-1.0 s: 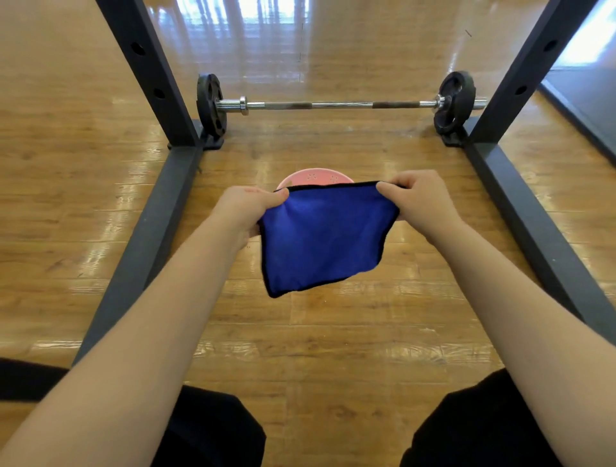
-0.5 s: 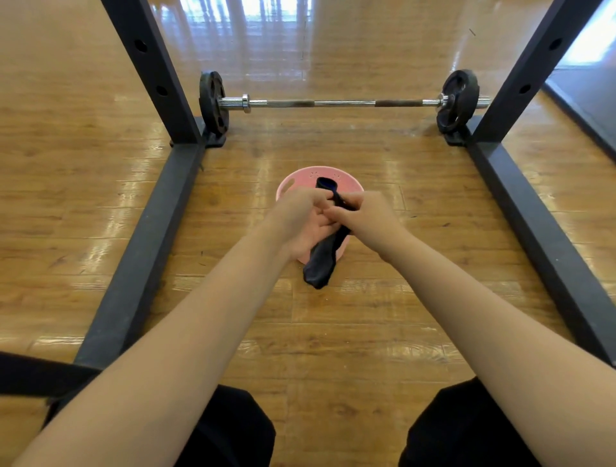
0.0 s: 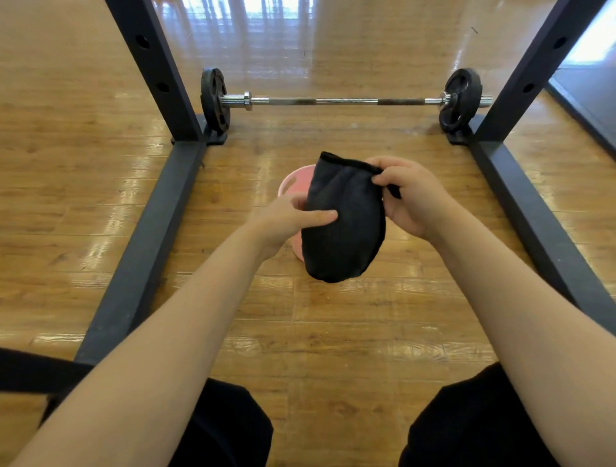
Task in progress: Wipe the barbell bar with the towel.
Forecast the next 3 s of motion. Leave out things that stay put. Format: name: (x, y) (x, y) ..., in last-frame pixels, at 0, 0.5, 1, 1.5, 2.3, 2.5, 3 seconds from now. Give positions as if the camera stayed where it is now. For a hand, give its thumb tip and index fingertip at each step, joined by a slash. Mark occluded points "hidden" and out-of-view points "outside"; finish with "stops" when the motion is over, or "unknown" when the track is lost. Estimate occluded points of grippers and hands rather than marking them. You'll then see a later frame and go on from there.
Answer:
blue and dark gray towel: (344, 218) (326, 211) (328, 214) (331, 198) (330, 221) (324, 230) (324, 234)
left hand: (338, 218)/(336, 203) (322, 187)/(328, 171) (304, 194)/(294, 197) (299, 173)/(300, 169) (318, 242)/(316, 239) (315, 250)/(312, 246) (310, 238)/(294, 231)
right hand: (369, 180)/(351, 174) (348, 190)/(338, 193) (357, 188)/(376, 167) (362, 184)/(358, 186) (323, 197)/(317, 187) (318, 206)/(312, 197) (325, 222)/(321, 210)

